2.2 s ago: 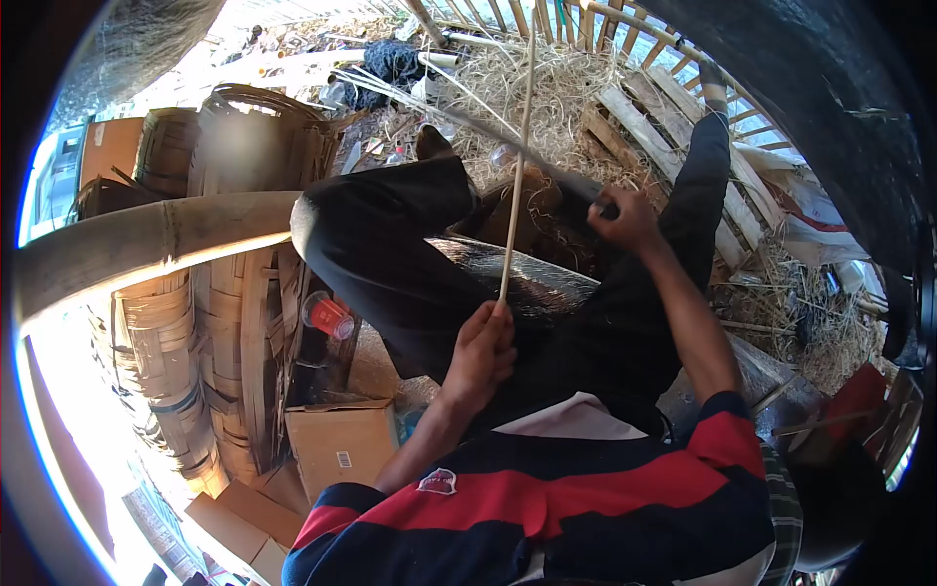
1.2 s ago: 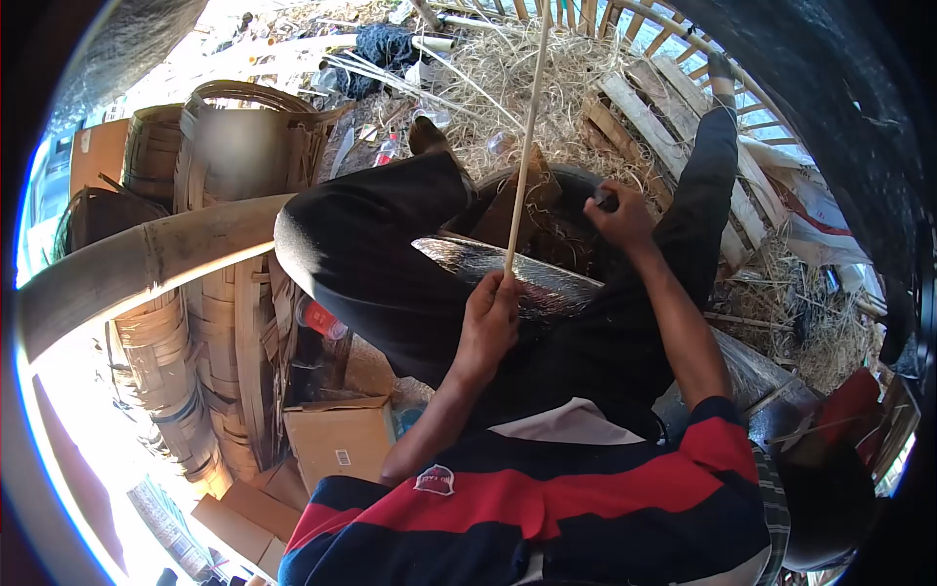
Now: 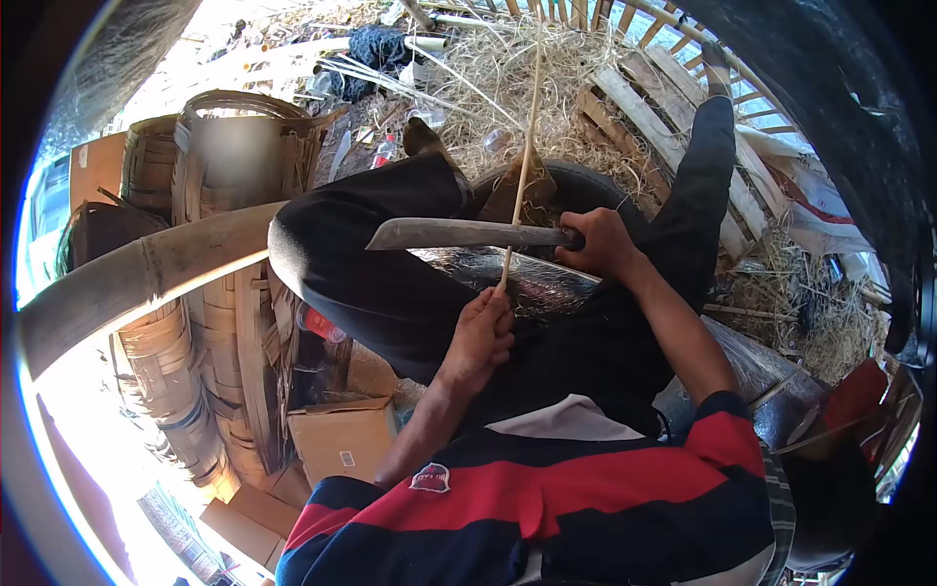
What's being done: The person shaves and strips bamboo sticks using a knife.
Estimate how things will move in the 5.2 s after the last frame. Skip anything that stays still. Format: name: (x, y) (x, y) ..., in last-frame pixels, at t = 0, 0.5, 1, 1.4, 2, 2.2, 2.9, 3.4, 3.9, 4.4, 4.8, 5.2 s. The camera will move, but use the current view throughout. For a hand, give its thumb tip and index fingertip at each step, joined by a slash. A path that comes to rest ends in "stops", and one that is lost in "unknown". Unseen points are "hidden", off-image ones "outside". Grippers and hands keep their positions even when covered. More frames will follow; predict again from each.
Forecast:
long machete knife with dark handle: (476, 234) (492, 193) (472, 266) (544, 160) (461, 267) (478, 248) (573, 102) (475, 230) (492, 215) (505, 194) (483, 212) (516, 203)
thin bamboo stick: (526, 168) (509, 159) (534, 162) (520, 173) (548, 161) (549, 162) (547, 173) (555, 170) (561, 183) (551, 185) (558, 167) (556, 173)
left hand: (501, 287)/(502, 308) (504, 283)/(508, 299) (513, 278)/(518, 287) (505, 291)/(510, 303) (515, 279)/(527, 280) (516, 276)/(523, 270) (510, 289)/(521, 279) (519, 280)/(523, 267) (517, 291)/(517, 275) (516, 292)/(516, 280) (513, 284)/(519, 272) (511, 285)/(519, 274)
right hand: (560, 253)/(566, 231) (559, 233)/(568, 219) (553, 261)/(563, 240) (597, 206)/(605, 191) (546, 271)/(552, 249) (556, 257)/(566, 234) (607, 177)/(617, 169) (564, 243)/(567, 221) (586, 231)/(593, 210) (595, 212)/(602, 195) (576, 225)/(582, 204) (598, 215)/(606, 195)

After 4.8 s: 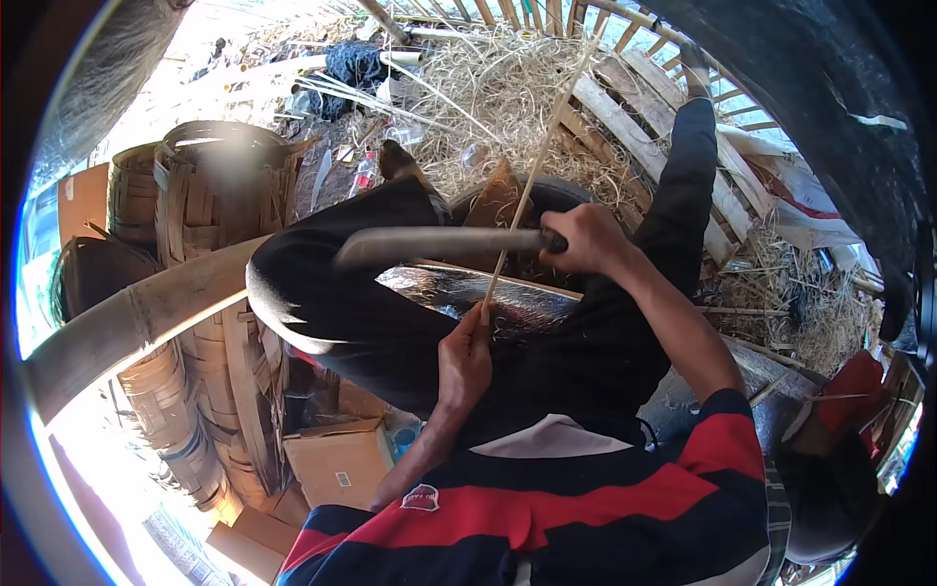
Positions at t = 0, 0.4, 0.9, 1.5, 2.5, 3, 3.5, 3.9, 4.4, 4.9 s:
long machete knife with dark handle: (454, 242) (487, 228) (540, 184) (556, 120) (559, 131) (535, 142) (476, 220) (447, 258) (511, 157) (587, 147)
thin bamboo stick: (526, 193) (524, 199) (521, 210) (525, 204) (532, 204) (513, 216) (511, 209) (506, 199) (504, 206) (526, 227)
left hand: (485, 314)/(492, 301) (483, 315)/(492, 303) (476, 330)/(487, 320) (472, 340)/(480, 331) (474, 339)/(480, 328) (458, 350)/(478, 346) (460, 345)/(478, 341) (470, 324)/(487, 319) (470, 332)/(488, 328) (470, 354)/(488, 351)
right hand: (548, 250)/(554, 228) (571, 236)/(579, 215) (614, 200)/(625, 187) (611, 170)/(619, 156) (609, 184)/(620, 173) (598, 200)/(608, 183) (567, 240)/(579, 219) (542, 284)/(551, 263) (565, 222)/(577, 209) (584, 179)/(603, 175)

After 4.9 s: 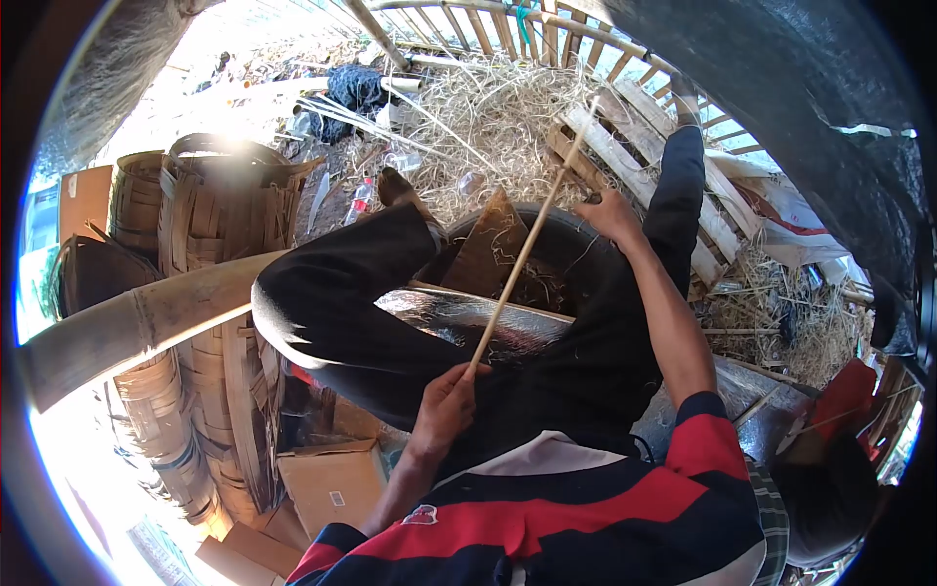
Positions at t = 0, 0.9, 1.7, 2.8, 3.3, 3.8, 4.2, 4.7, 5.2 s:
long machete knife with dark handle: (581, 176) (476, 168) (493, 194) (553, 158) (469, 242) (466, 303) (551, 141) (554, 136) (589, 132)
thin bamboo stick: (524, 252) (512, 258) (492, 277) (490, 290) (490, 288) (522, 271) (488, 296) (479, 301) (475, 300)
left hand: (470, 372)/(487, 370) (491, 337)/(503, 340) (470, 347)/(475, 335) (469, 361)/(484, 366) (468, 348)/(478, 371) (495, 337)/(499, 358) (463, 366)/(468, 390) (451, 381)/(453, 405) (455, 370)/(459, 387)
right hand: (577, 207)/(596, 203) (516, 274)/(523, 277) (561, 251)/(573, 238) (608, 219)/(616, 209) (557, 272)/(565, 252) (549, 303)/(559, 276) (604, 206)/(612, 201) (596, 192)/(606, 183) (615, 176)/(632, 174)

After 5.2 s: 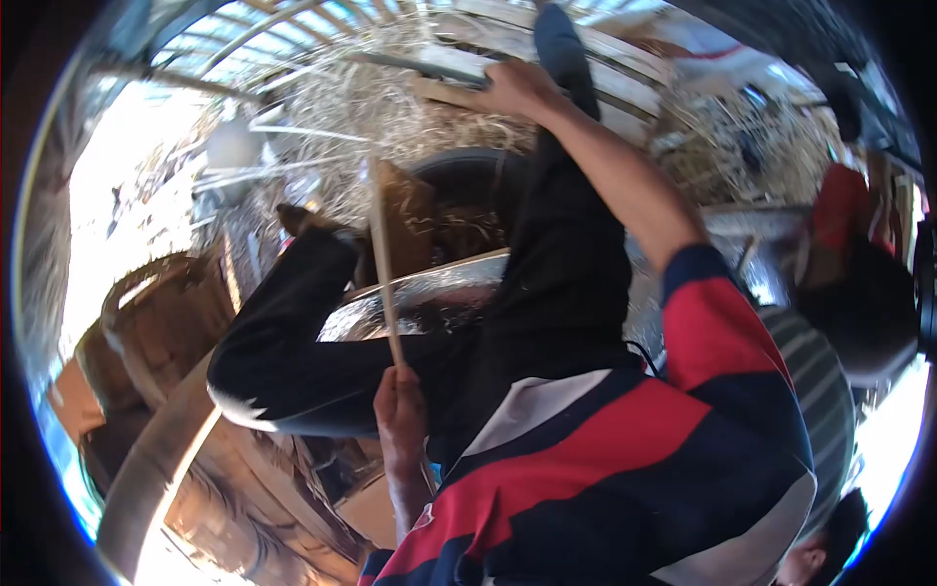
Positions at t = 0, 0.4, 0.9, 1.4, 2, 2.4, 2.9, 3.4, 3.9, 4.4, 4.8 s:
long machete knife with dark handle: (425, 67) (461, 119) (504, 149) (473, 206) (572, 221) (551, 225) (527, 191) (525, 196) (513, 194) (517, 199) (520, 198)
thin bamboo stick: (387, 293) (391, 250) (408, 285) (496, 319) (566, 293) (554, 299) (553, 266) (577, 237) (569, 253) stops
left hand: (402, 369)/(415, 382) (412, 309)/(406, 293) (431, 278)/(410, 250) (473, 312)/(453, 307) (542, 564)/(556, 525) outside (527, 427)/(520, 417) outside outside outside/(688, 585) outside/(694, 581)
right hand: (473, 93)/(494, 82) (496, 123)/(509, 109) (501, 163)/(492, 148) (496, 202)/(500, 240) (585, 218)/(573, 252) (568, 226)/(561, 259) (561, 197)/(548, 225) (562, 194)/(552, 218) stops

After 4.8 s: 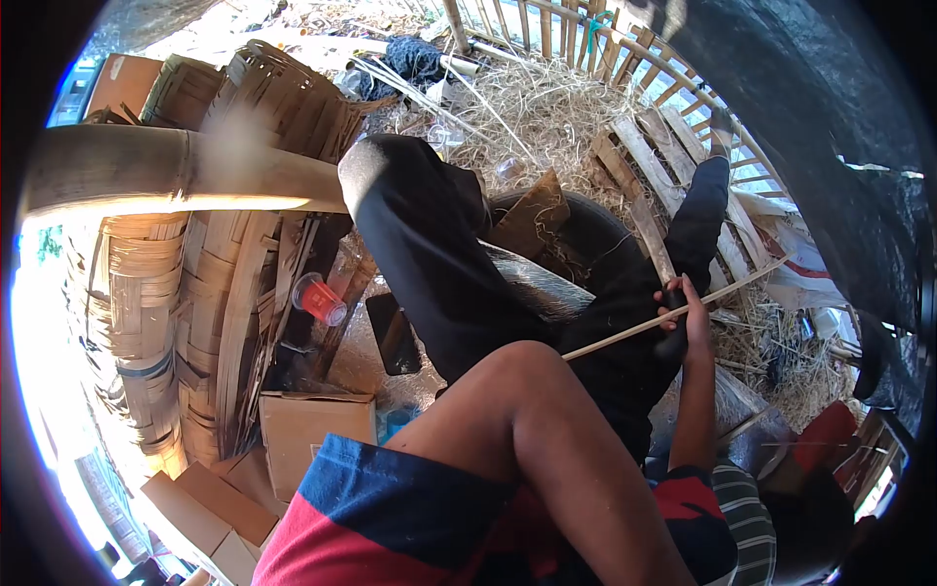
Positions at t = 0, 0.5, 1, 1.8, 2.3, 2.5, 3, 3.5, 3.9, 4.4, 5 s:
long machete knife with dark handle: (659, 259) (662, 262) (662, 252) (665, 246) (667, 248) (672, 248) (705, 204) (730, 213) (619, 145) (577, 163) (735, 195)
thin bamboo stick: (662, 319) (659, 321) (658, 316) (656, 308) (654, 305) (651, 309) (662, 283) (620, 196) (621, 198) (615, 213) (632, 252)
left hand: outside outside (658, 280)/(656, 291) outside outside/(757, 10) (738, 118)/(726, 126) (655, 291)/(636, 303) (619, 214)/(614, 223) (608, 220)/(611, 225) (604, 227)/(606, 222) (612, 267)/(614, 269)
right hand: (689, 275)/(674, 287) (690, 275)/(674, 287) (691, 270)/(675, 279) (687, 265)/(670, 276) (689, 262)/(670, 274) (696, 266)/(675, 276) (717, 230)/(694, 237) (681, 274)/(715, 256) (656, 238)/(675, 210) (645, 235)/(665, 220) (722, 250)/(734, 245)

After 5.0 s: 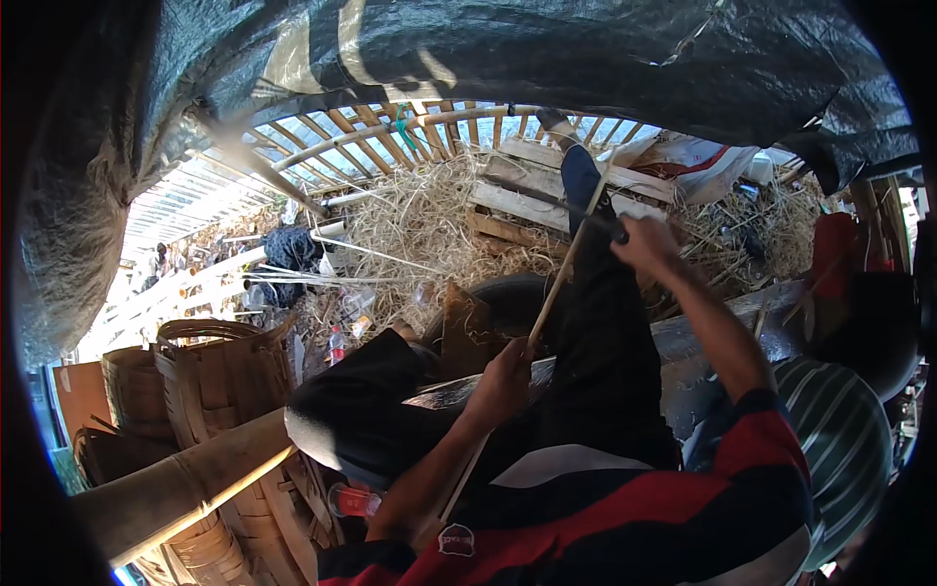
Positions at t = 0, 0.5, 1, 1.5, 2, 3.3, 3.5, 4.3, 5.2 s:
long machete knife with dark handle: (593, 190) (507, 222) (531, 185) (521, 220) (534, 222) (454, 299) (445, 299) (486, 301) (564, 156)
thin bamboo stick: (539, 325) (499, 313) (496, 317) (510, 314) (521, 320) (514, 301) (513, 302) (505, 303) (514, 320)
left hand: (530, 352)/(535, 348) (497, 339)/(499, 338) (495, 343)/(494, 336) (506, 345)/(506, 339) (522, 345)/(516, 338) (513, 334)/(513, 339) (514, 338)/(507, 336) (502, 339)/(500, 338) (513, 348)/(509, 345)
right hand: (616, 244)/(623, 229) (581, 244)/(587, 230) (588, 226)/(597, 208) (590, 246)/(594, 223) (592, 280)/(595, 254) (536, 329)/(558, 307) (533, 327)/(546, 304) (566, 300)/(572, 274) (605, 201)/(619, 211)

